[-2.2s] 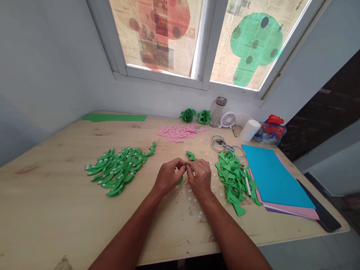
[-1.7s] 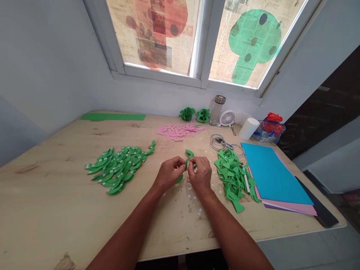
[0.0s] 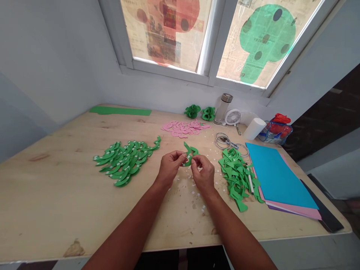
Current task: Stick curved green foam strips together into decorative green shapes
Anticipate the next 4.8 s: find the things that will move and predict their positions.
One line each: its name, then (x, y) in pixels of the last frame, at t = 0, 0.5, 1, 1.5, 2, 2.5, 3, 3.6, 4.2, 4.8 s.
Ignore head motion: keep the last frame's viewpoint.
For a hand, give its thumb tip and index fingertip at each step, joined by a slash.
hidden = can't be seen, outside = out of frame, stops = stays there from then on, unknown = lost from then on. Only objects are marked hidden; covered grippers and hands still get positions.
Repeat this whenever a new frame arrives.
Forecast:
curved green foam strip: (188, 154) (191, 154) (192, 155) (188, 156) (189, 154) (196, 152) (196, 149) (200, 150) stops
left hand: (189, 156)/(187, 158) (192, 157)/(191, 161) (193, 158)/(192, 162) (188, 156)/(186, 159) (189, 155)/(187, 158) (190, 156)/(191, 155) (193, 160)/(192, 163) (193, 159)/(192, 160) stops
right hand: (194, 161)/(192, 161) (193, 161)/(190, 162) (193, 162)/(189, 162) (201, 158)/(198, 163) (193, 161)/(191, 161) (197, 159)/(196, 164) (193, 161)/(196, 166) stops

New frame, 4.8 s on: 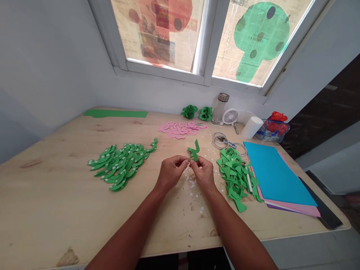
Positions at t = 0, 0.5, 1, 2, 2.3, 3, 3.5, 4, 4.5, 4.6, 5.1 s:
curved green foam strip: (195, 152) (195, 152) (193, 153) (192, 155) (192, 155) (192, 154) (192, 154) (190, 155) stops

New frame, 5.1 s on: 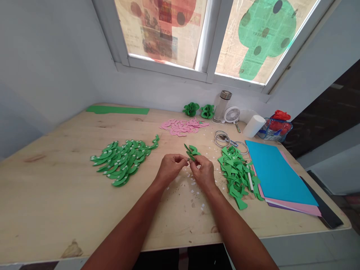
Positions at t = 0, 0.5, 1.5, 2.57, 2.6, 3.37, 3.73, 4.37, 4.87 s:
curved green foam strip: (190, 154) (200, 149) (199, 150) (208, 147) (207, 147) (208, 146) (209, 145) (203, 146) (198, 148)
layered green foam shape: (193, 149) (193, 149) (193, 149) (193, 149) (193, 149) (197, 155) (195, 154) (187, 155) (184, 157)
left hand: (188, 160)/(189, 164) (183, 155)/(184, 158) unknown
right hand: (191, 161)/(188, 164) (194, 157)/(194, 161) (194, 159)/(194, 162) (201, 154)/(202, 157) (201, 154)/(202, 157) (202, 153)/(201, 157) (202, 153)/(201, 154) (197, 156)/(196, 153) (192, 157)/(191, 155)

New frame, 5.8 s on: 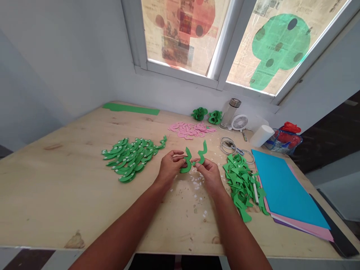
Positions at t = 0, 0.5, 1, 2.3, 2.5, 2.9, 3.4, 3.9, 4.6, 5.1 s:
curved green foam strip: (202, 154) (195, 157) (192, 159) (196, 159) (195, 159) (193, 160) stops
left hand: (189, 160)/(184, 154) (190, 158)/(184, 154) (191, 160)/(185, 155) (190, 160)/(189, 158) stops
right hand: (196, 164)/(193, 161) (190, 169)/(187, 168) (189, 170)/(187, 171) (191, 168)/(189, 169) (191, 169)/(188, 169) (190, 171)/(187, 171) (190, 172)/(187, 173) stops

